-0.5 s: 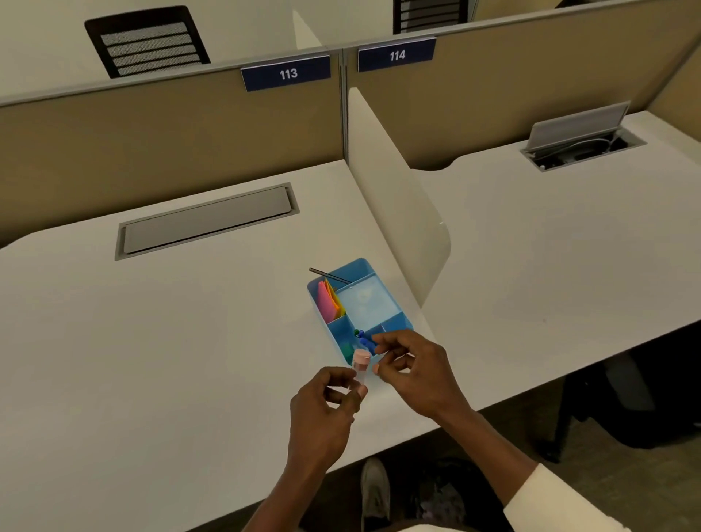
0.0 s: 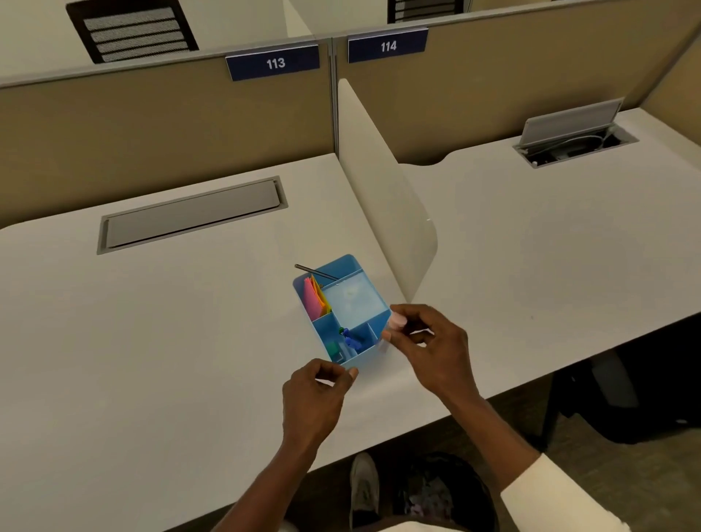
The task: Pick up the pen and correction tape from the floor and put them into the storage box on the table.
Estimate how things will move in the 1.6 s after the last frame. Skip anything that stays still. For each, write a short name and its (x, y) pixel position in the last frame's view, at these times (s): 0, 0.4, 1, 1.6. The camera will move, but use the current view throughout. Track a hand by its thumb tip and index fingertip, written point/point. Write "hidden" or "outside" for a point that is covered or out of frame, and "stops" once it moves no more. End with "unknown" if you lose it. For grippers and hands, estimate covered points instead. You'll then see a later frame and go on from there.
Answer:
left hand: (350, 365)/(342, 370) (336, 356)/(337, 369) (332, 356)/(336, 368) (321, 355)/(324, 368)
right hand: (388, 333)/(396, 309) (390, 320)/(397, 301) (381, 328)/(392, 318) (374, 334)/(385, 328)

